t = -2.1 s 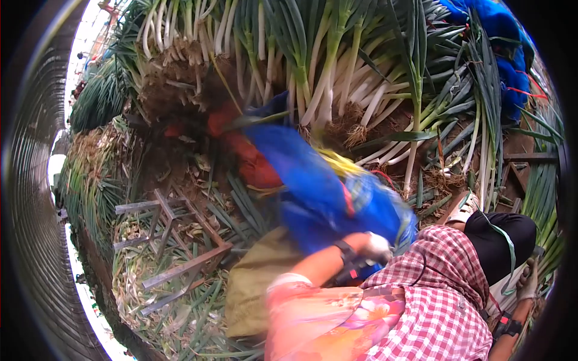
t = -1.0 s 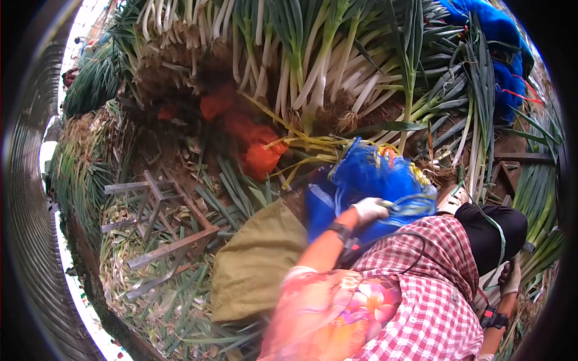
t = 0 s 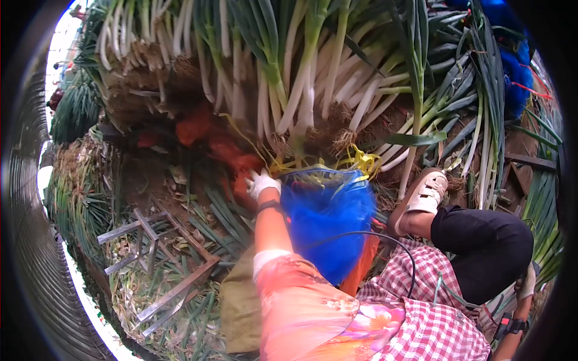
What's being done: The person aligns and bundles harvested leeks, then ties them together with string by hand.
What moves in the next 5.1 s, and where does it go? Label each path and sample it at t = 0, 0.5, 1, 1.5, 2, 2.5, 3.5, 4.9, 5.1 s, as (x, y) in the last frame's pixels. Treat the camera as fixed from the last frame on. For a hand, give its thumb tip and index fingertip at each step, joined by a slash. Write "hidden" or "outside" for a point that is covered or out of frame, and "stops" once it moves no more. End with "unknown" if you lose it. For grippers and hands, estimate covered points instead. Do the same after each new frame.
orange plastic bag: (242, 171) (302, 241) (297, 235) stops
red string: hidden (222, 169) (249, 171) (299, 177) (394, 188) (488, 275) hidden (501, 351) (496, 326)
green plastic string: (447, 291) (447, 291) (447, 291) (447, 291) (447, 291) (447, 291) hidden (510, 324) (493, 291)
left hand: (276, 182)/(260, 168) (326, 266)/(321, 263) (251, 160)/(237, 154) (257, 156)/(256, 160) (402, 216)/(400, 205) (473, 288)/(478, 276) (517, 294)/(536, 252) (495, 308)/(505, 294) (482, 298)/(480, 282)
right hand: (530, 261)/(524, 261) (531, 251)/(527, 249) (531, 222)/(526, 233) (524, 220)/(519, 232) unknown

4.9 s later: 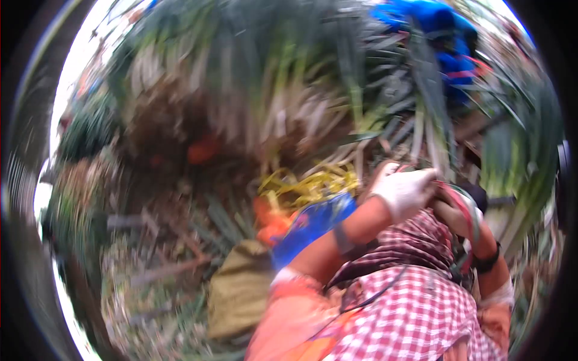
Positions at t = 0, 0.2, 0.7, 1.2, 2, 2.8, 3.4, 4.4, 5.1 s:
red string: (459, 206) (445, 217) (265, 180) hidden hidden hidden hidden hidden hidden
green plastic string: (471, 208) (431, 211) (247, 175) hidden hidden hidden hidden hidden hidden
left hand: (431, 190)/(436, 179) (416, 192)/(412, 187) (259, 204)/(246, 198) (372, 142)/(370, 138) (436, 150)/(431, 150) (436, 63)/(425, 72) (340, 76)/(333, 89) (358, 66)/(346, 80) (423, 39)/(416, 42)
right hand: (434, 204)/(426, 199) (425, 202)/(421, 197) (507, 193)/(499, 188) (492, 194)/(485, 193) (440, 146)/(441, 149) (534, 228)/(526, 241) (546, 185)/(539, 197) (535, 136)/(529, 145) (510, 117)/(505, 125)

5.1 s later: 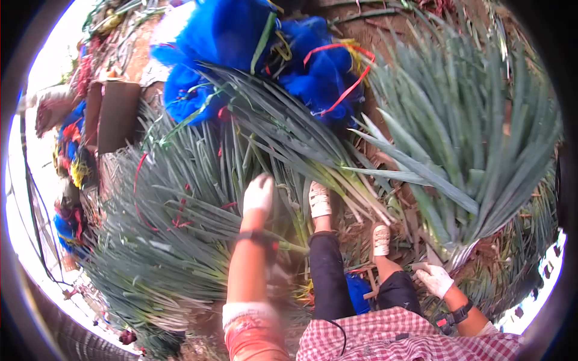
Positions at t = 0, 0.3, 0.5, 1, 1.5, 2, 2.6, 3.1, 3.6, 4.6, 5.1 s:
green plastic string: (185, 122) (185, 122) (185, 122) (252, 218) (466, 165) (458, 298) (457, 245) (452, 238) (442, 242) (433, 255) (400, 261)
bundle of leeks: (465, 149) (465, 149) (465, 149) (465, 149) (465, 149) (465, 149) (449, 180) (463, 168) stops
left hand: (270, 179)/(264, 176) (263, 112)/(260, 108) (262, 106)/(261, 103) (333, 263)/(335, 259) (257, 319)/(257, 312) (376, 252)/(372, 229) (455, 225)/(451, 211) (462, 204)/(450, 193) (446, 171)/(433, 162) (391, 202)/(383, 196) (472, 235)/(482, 225)
right hand: (419, 274)/(416, 270) (400, 263)/(396, 264) (393, 258)/(388, 261) (327, 209)/(307, 220) (551, 205)/(544, 217) (509, 333)/(506, 333) (473, 270)/(469, 270) (447, 225)/(452, 227) (445, 218)/(449, 222) (437, 214)/(441, 219) (456, 251)/(450, 249)

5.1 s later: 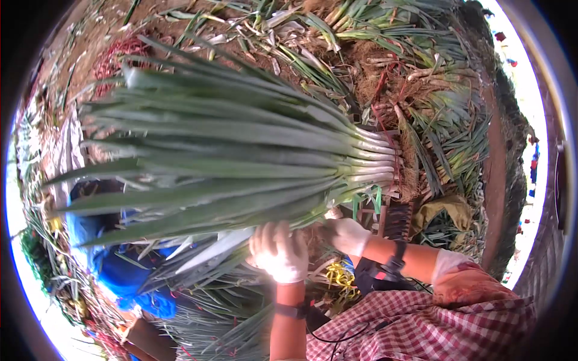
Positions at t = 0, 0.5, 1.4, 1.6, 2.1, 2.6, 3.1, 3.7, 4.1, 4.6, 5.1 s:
green plastic string: (366, 200) (434, 138) (361, 106) (363, 103) (361, 99) (368, 99) (357, 103) (352, 100) (341, 99) (363, 97) (343, 110)
bundle of leeks: (253, 153) (264, 161) (257, 174) (254, 173) (251, 174) (253, 169) (246, 179) (251, 181) (249, 182) (258, 188) (243, 181)
left hand: (292, 231)/(280, 223) (231, 194)/(218, 198) (250, 81)/(238, 59) (243, 98)/(231, 85) (216, 108)/(210, 107) (157, 98)/(158, 102) (263, 62)/(227, 40) (241, 107)/(228, 109) (234, 109)/(225, 109) (235, 99)/(228, 88) (224, 129)/(213, 114)
right hand: (320, 232)/(324, 224) (460, 138)/(456, 147) (296, 93)/(294, 97) (295, 108)/(291, 109) (298, 113)/(291, 109) (314, 90)/(306, 87) (274, 108)/(266, 105) (272, 103)/(262, 105) (262, 109)/(259, 110) (300, 103)/(289, 97) (271, 140)/(258, 128)

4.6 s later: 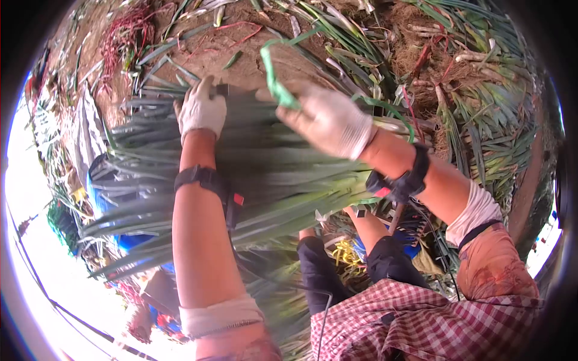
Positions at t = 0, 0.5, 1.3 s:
green plastic string: (379, 105) (348, 117) (237, 108)
bundle of leeks: (262, 171) (223, 200) (217, 188)
left hand: (216, 92)/(210, 75) (162, 189)/(148, 172) (226, 210)/(208, 228)
right hand: (280, 112)/(268, 100) (251, 150)/(234, 138) (251, 134)/(236, 122)

